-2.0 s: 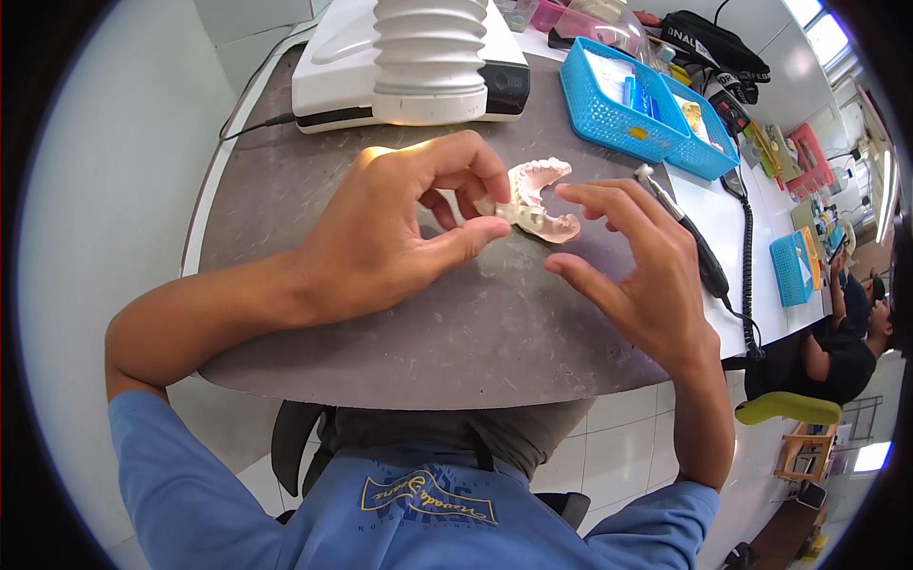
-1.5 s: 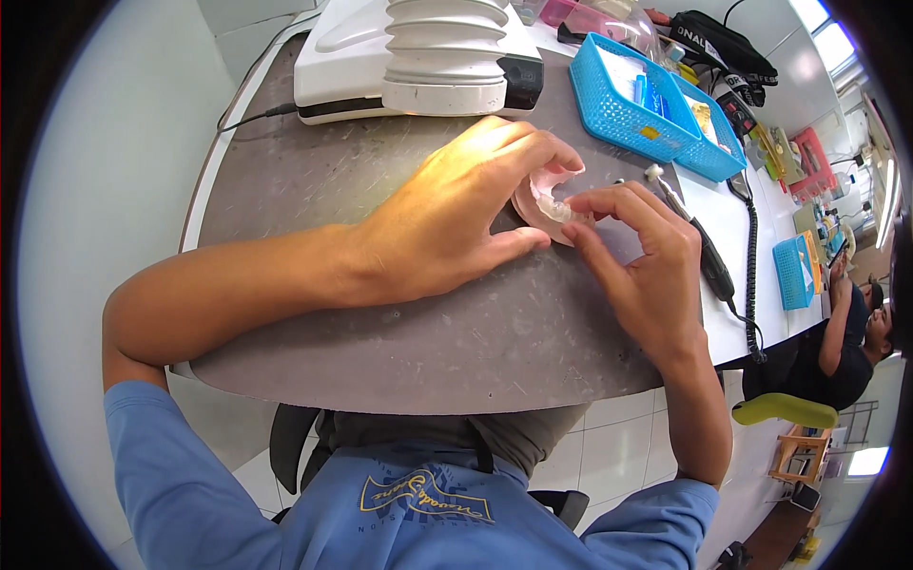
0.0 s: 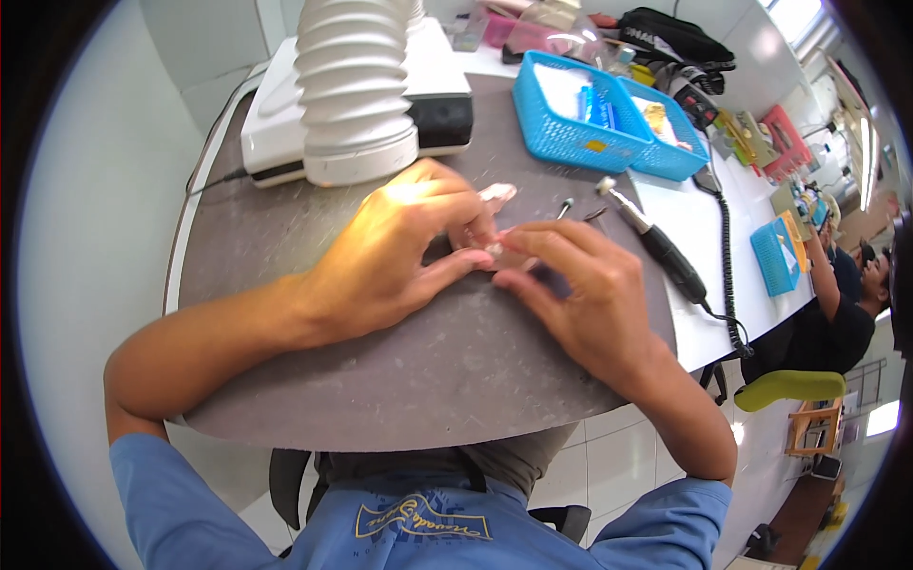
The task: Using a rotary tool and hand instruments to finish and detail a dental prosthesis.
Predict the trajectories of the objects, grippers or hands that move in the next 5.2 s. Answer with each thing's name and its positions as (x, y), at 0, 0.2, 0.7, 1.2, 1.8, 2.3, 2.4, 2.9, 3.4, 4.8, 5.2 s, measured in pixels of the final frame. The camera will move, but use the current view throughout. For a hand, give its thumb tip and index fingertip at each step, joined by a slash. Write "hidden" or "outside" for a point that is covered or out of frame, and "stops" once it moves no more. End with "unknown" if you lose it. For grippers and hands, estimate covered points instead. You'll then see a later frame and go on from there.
pink dental arch cast: (499, 235) (500, 233) (504, 244) (512, 243) (602, 142) (571, 96) stops
translucent dental splint: (495, 251) (496, 249) (506, 234) (511, 226) (548, 153) (570, 108) stops
yellow dental cast: (655, 117) (655, 117) (655, 117) (655, 117) (655, 117) (655, 117) (655, 117) (675, 104) (474, 259) (475, 241) (468, 242)
small tooth crown: hidden hidden hidden hidden hidden hidden hidden hidden (479, 251) (523, 221) (518, 214)
left hand: (479, 268)/(475, 246) (476, 261)/(476, 236) (469, 267)/(491, 220) (478, 262)/(500, 212) (470, 278)/(511, 189) (453, 303)/(492, 255) (450, 307)/(489, 261) (448, 304)/(483, 259) (455, 288)/(466, 237) (447, 253)/(458, 221) (434, 261)/(461, 230)
right hand: (510, 276)/(516, 246) (510, 280)/(513, 241) (521, 271)/(528, 226) (534, 259)/(533, 221) (613, 169)/(627, 145) (667, 70)/(660, 56) (667, 94)/(657, 80) (694, 99)/(688, 98) (510, 235)/(509, 245) (537, 232)/(530, 214) (667, 237)/(670, 220)

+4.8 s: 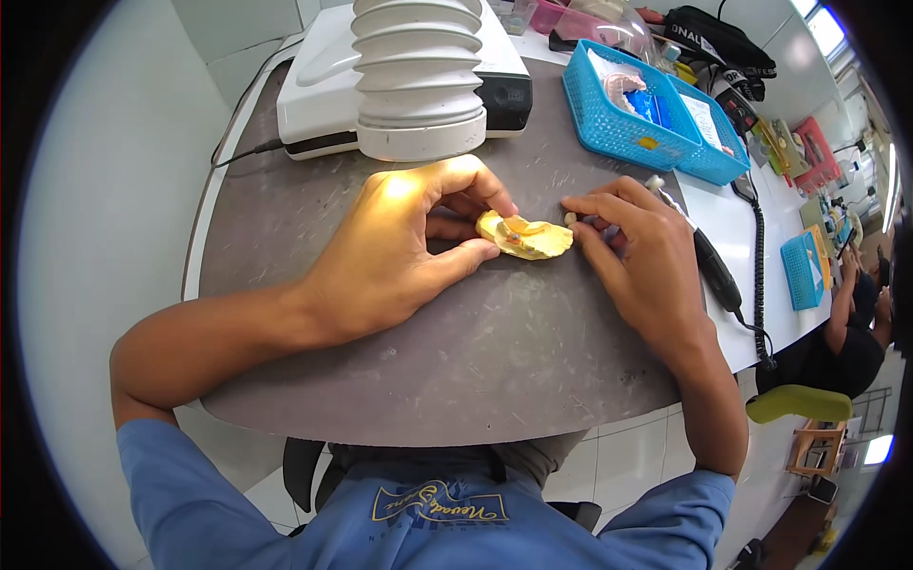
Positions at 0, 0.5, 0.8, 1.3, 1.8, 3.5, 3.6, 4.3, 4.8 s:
yellow dental cast: (525, 237) (526, 235) (501, 236) (493, 237) (458, 224) (505, 204) stops
round blue tool holder: hidden hidden hidden hidden hidden (793, 128) (811, 124) (804, 200) (733, 230)
left hand: (495, 247)/(509, 214) (481, 254)/(512, 224) (460, 270)/(472, 227) (452, 268)/(455, 224) (408, 242)/(420, 207) (464, 253)/(445, 174) (473, 260)/(459, 154) (497, 262)/(503, 137) (457, 247)/(493, 167)
right hand: (584, 230)/(578, 211) (708, 246)/(713, 229) (767, 209)/(768, 212) (755, 197)/(763, 209) (790, 161)/(797, 171) (781, 117)/(779, 118) (772, 107)/(771, 107) (807, 221)/(815, 176) (721, 239)/(741, 209)

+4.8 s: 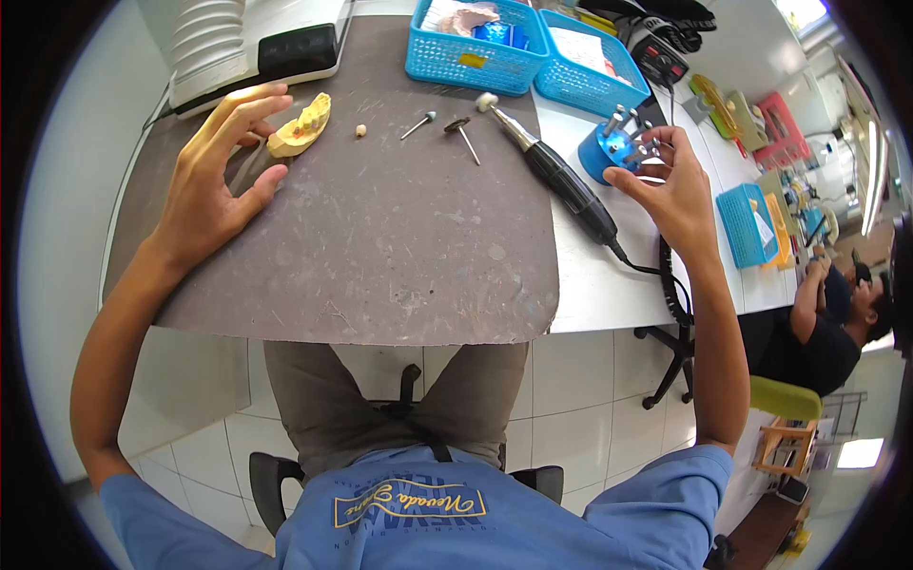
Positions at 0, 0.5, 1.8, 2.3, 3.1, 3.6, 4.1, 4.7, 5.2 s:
yellow dental cast: (300, 128) (299, 126) (326, 132) (330, 143) (330, 143) (331, 149) stops
small metal screwdriver: hidden (649, 158) (399, 192) stops
left hand: (271, 172)/(289, 99) (267, 176)/(290, 113) (312, 195)/(326, 156) (307, 211)/(327, 166) (305, 207)/(329, 166) (304, 213)/(327, 170) stops
right hand: (610, 173)/(645, 144) (665, 162)/(657, 146) outside outside outside outside outside outside/(536, 3) (526, 1)/(538, 7)

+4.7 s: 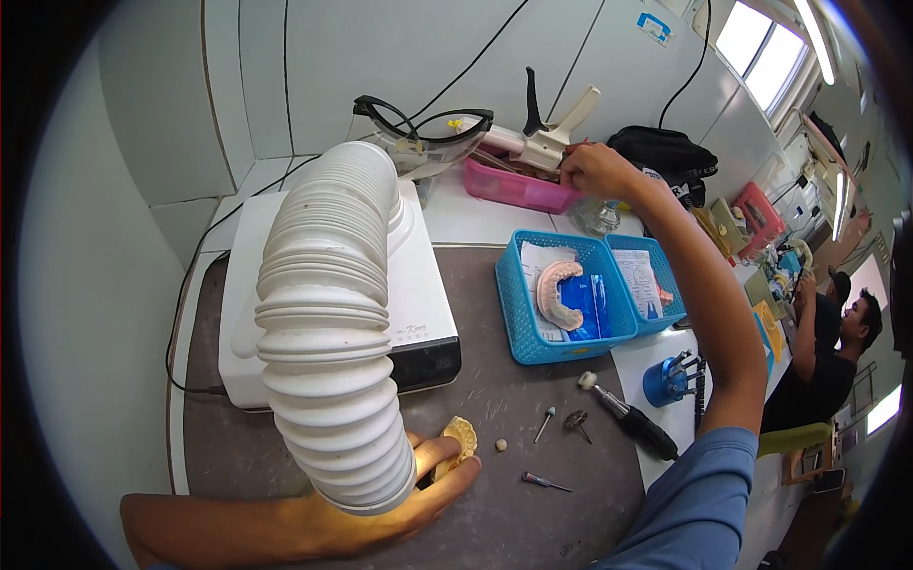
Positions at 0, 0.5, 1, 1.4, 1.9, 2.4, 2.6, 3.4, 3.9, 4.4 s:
white dispensing gun: (541, 148) (541, 148) (541, 148) (541, 148) (541, 148) (541, 148) (541, 148) (543, 148) (552, 126) (554, 126)
thin wooden stick: hidden hidden hidden (483, 139) (497, 152) (522, 161) (514, 158) (554, 172) stops
right hand: (572, 180)/(566, 182) (558, 183)/(568, 187) (501, 165)/(514, 172) (506, 174)/(494, 157) (503, 183)/(509, 179) (567, 207)/(565, 190) (551, 207)/(543, 187) (564, 122)/(584, 132) (575, 90)/(580, 102) (576, 87)/(580, 100)

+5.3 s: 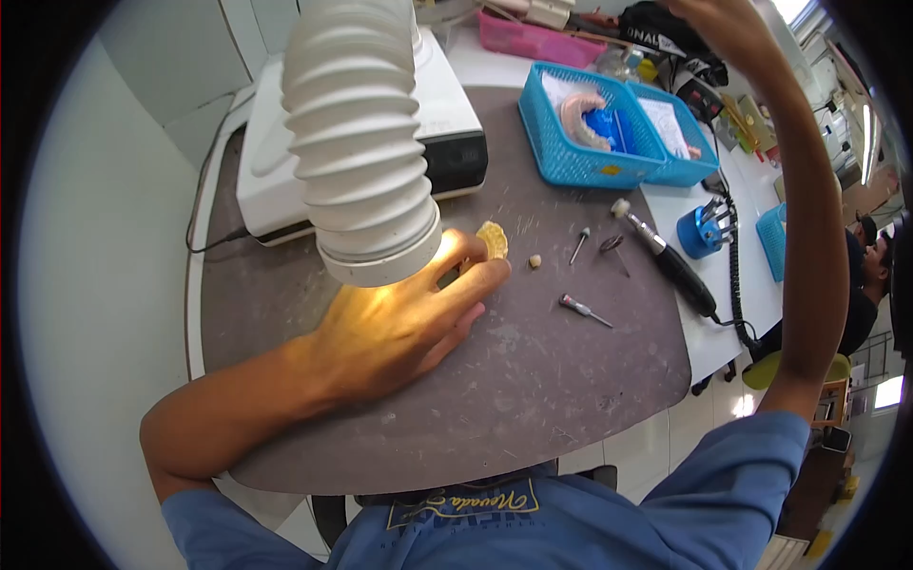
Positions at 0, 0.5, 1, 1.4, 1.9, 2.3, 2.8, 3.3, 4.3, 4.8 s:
yellow dental cast: (489, 244) (484, 256) (474, 265) (493, 273) (493, 273) (493, 273) (493, 273) (493, 273) (487, 272) (481, 292)
white dispensing gun: (548, 10) (554, 8) outside outside outside outside (573, 11) (566, 16) (552, 25) (552, 25)
metal scalpel: hidden hidden hidden hidden hidden hidden hidden hidden (608, 296) (638, 91)
left hand: (462, 308)/(493, 266) (467, 322)/(496, 282) (442, 351)/(480, 310) (461, 477)/(502, 457) (545, 56)/(520, 43) (522, 57)/(484, 50) outside (632, 218)/(608, 161) (465, 328)/(481, 282) (450, 322)/(467, 295)
right hand: outside outside outside/(595, 2) outside/(594, 1) outside/(595, 9) outside/(594, 11) outside/(585, 5) (796, 181)/(793, 109) (588, 320)/(598, 311) (617, 104)/(611, 87)

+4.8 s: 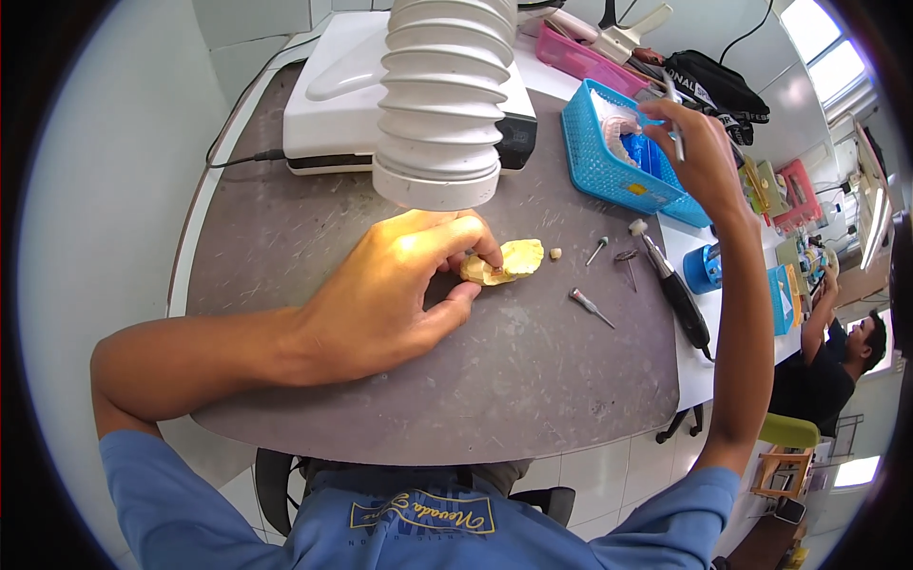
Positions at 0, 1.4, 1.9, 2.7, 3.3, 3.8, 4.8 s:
pink dental arch cast: (616, 135) (515, 262) (526, 256) (611, 136) (611, 136) (611, 136) hidden
yellow dental cast: (505, 262) (435, 242) (446, 234) (433, 247) (475, 264) (453, 257) (454, 272)
metal scalpel: (675, 118) (605, 249) (618, 243) (759, 195) (627, 291) (610, 243) (571, 281)
left hand: (463, 290)/(489, 263) (385, 266)/(412, 229) (392, 257)/(416, 224) (405, 281)/(413, 244) (460, 280)/(460, 256) (439, 280)/(439, 255) (430, 297)/(456, 254)
right hand: (654, 126)/(651, 110) (565, 267)/(584, 257) (574, 261)/(593, 250) (730, 139)/(708, 132) (582, 314)/(588, 295) (632, 221)/(583, 181) (522, 287)/(524, 270)

